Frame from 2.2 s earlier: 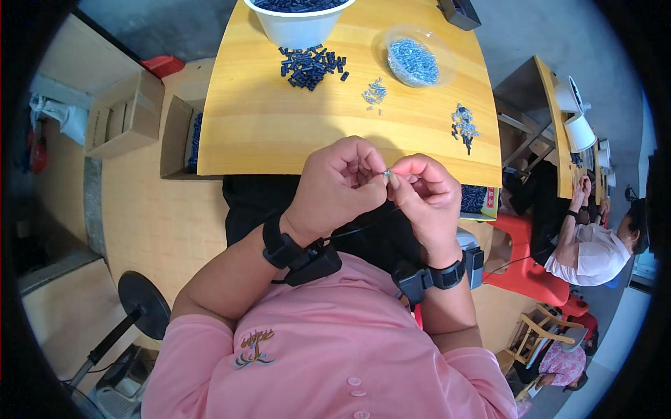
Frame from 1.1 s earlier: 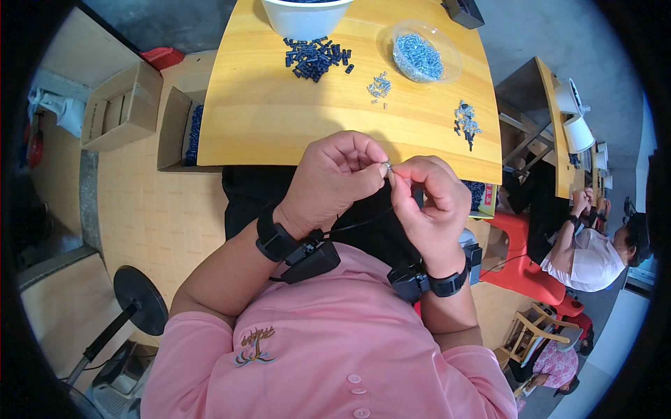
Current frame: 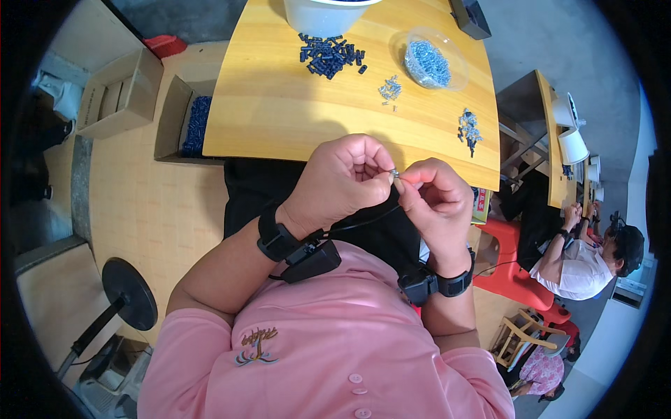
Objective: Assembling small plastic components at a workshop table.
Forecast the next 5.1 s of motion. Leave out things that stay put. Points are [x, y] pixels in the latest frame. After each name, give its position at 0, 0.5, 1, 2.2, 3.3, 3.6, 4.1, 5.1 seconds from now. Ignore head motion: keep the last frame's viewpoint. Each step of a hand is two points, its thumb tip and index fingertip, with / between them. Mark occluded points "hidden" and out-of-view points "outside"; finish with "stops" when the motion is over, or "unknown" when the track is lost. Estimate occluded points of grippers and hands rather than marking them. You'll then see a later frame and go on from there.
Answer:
small translucent blue and metal component: [394, 173] [398, 174] [399, 177] [398, 159] [401, 161] [400, 163] stops
left hand: [387, 180]/[389, 167] [391, 180]/[393, 169] [390, 184]/[392, 171] [388, 166]/[387, 161] [396, 166]/[400, 160] [394, 169]/[398, 164] [391, 164]/[394, 167] [392, 161]/[395, 171]
right hand: [397, 186]/[405, 182] [400, 187]/[406, 172] [395, 186]/[406, 172] [400, 166]/[400, 163] [405, 167]/[411, 164] [402, 173]/[409, 165] [395, 176]/[403, 164] [399, 177]/[402, 165]

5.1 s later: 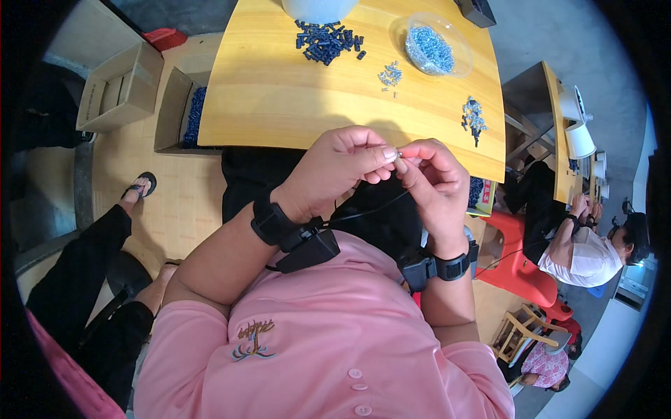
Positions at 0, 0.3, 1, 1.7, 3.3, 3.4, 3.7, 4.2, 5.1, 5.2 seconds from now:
small translucent blue and metal component: [399, 154] [399, 153] [397, 156] [392, 154] [399, 146] [400, 143] [397, 111] [417, 104] [427, 115] [429, 112]
left hand: [390, 148]/[395, 159] [391, 150]/[396, 156] [385, 149]/[392, 159] [383, 148]/[388, 154] [390, 144]/[388, 145] [390, 143]/[388, 143] [387, 113]/[387, 116] [406, 104]/[407, 108] [417, 114]/[415, 117] [420, 112]/[415, 118]
right hand: [399, 165]/[401, 152] [402, 163]/[404, 154] [403, 159]/[400, 151] [391, 166]/[396, 152] [407, 153]/[407, 145] [407, 151]/[407, 143] [408, 123]/[407, 115] [426, 122]/[426, 111] [437, 130]/[437, 125] [437, 130]/[439, 122]

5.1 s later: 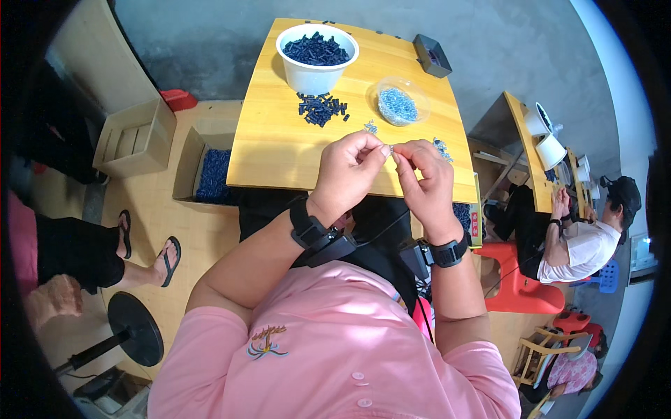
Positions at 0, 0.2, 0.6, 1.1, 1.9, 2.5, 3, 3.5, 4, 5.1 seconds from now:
small translucent blue and metal component: [391, 149] [392, 146] [394, 144] [391, 145] [389, 150] [385, 151] [385, 151] [386, 154] [387, 156] [384, 169]
left hand: [385, 149]/[384, 153] [386, 148]/[384, 153] [389, 146]/[383, 149] [385, 147]/[384, 149] [385, 155]/[387, 154] [382, 157]/[383, 154] [382, 159]/[383, 156] [381, 158]/[382, 160] [384, 166]/[380, 164] [380, 176]/[380, 178]
right hand: [398, 157]/[397, 153] [398, 157]/[398, 151] [399, 154]/[399, 143] [399, 153]/[396, 143] [394, 157]/[392, 150] [391, 159]/[387, 148] [389, 162]/[386, 148] [390, 165]/[388, 150] [393, 164]/[390, 155] [398, 178]/[388, 166]

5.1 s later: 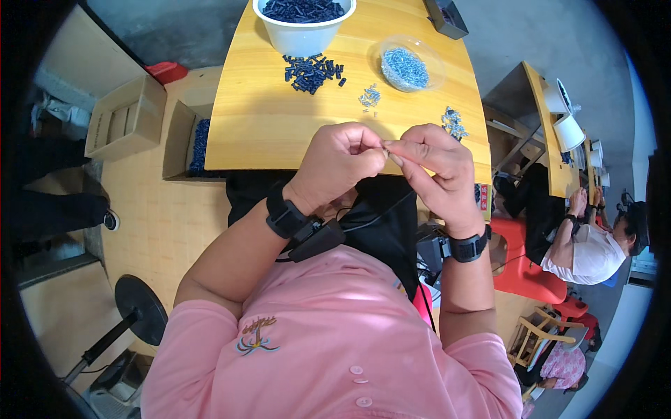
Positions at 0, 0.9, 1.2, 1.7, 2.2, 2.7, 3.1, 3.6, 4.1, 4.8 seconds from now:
left hand: [381, 157]/[381, 159] [378, 149]/[381, 154] [378, 148]/[379, 152] [378, 148]/[378, 150] [379, 147]/[376, 143] [380, 148]/[379, 146] [381, 145]/[385, 139] [381, 143]/[380, 143] [377, 145]/[381, 147] [383, 147]/[386, 136]
right hand: [403, 163]/[391, 149] [396, 153]/[393, 146] [396, 152]/[392, 145] [401, 154]/[397, 144] [397, 148]/[397, 138] [392, 150]/[391, 143] [392, 144]/[390, 135] [393, 148]/[392, 132] [390, 148]/[386, 135] [390, 147]/[388, 143]

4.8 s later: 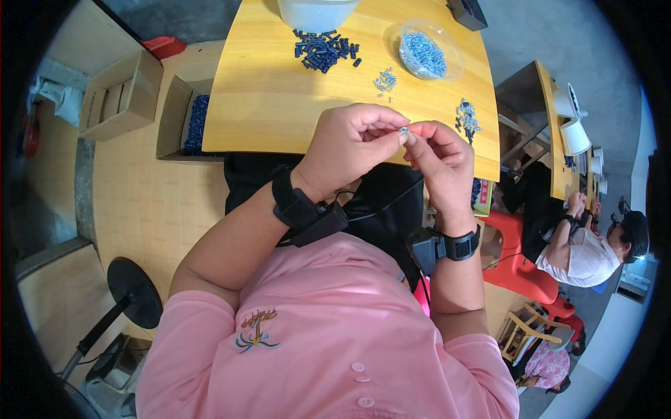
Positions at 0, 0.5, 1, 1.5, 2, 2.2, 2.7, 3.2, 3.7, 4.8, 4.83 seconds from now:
small translucent blue and metal component: [404, 130] [403, 131] [403, 130] [410, 123] [426, 107] stops
dark blue plastic sleeve: [358, 62] [358, 62] [358, 62] [358, 62] [358, 62] [358, 62] [358, 62] [358, 62] [352, 75] [368, 122] [368, 122]
left hand: [401, 137]/[405, 125] [398, 134]/[397, 129] [395, 130]/[396, 125] [385, 128]/[382, 126] [329, 97]/[330, 96] [322, 96]/[326, 93] [319, 93]/[323, 91] [324, 96]/[327, 94] [325, 95]/[329, 92] [358, 127]/[364, 123] [359, 127]/[365, 124]
right hand: [407, 137]/[406, 132] [406, 137]/[406, 135] [405, 136]/[408, 135] [415, 127]/[413, 130] [435, 114]/[436, 115] [438, 120]/[438, 117] [374, 120]/[378, 117] [365, 69]/[373, 60] [353, 85]/[359, 75] [377, 127]/[374, 119] [378, 127]/[376, 119]

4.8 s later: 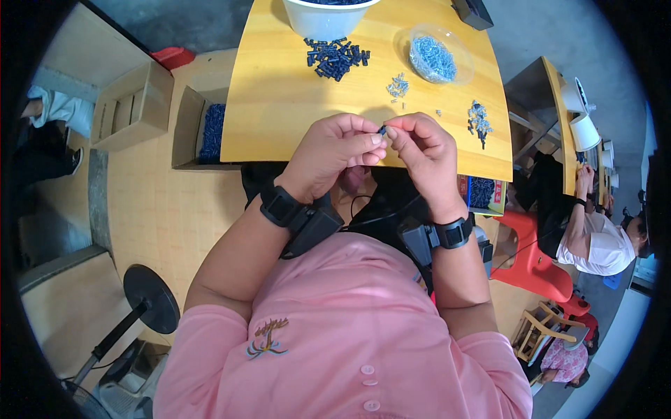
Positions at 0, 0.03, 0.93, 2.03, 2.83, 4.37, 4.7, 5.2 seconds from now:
dark blue plastic sleeve: [383, 130] [383, 130] [391, 136] [390, 139] [371, 125] [392, 154] [391, 153] [393, 143]
tiny translucent pin: [403, 105] [403, 105] [403, 105] [403, 105] [402, 103] [400, 155] [398, 153] [396, 142]
left hand: [374, 135]/[379, 131] [374, 135]/[380, 131] [381, 137]/[388, 136] [385, 144]/[389, 143] [368, 128]/[371, 130] [391, 157]/[390, 155] [389, 158]/[389, 155] [392, 144]/[395, 144]
right hand: [391, 134]/[389, 126] [393, 134]/[390, 126] [393, 149]/[399, 132] [395, 156]/[399, 139] [406, 109]/[410, 111] [417, 160]/[418, 155] [408, 156]/[408, 152] [394, 159]/[399, 141]

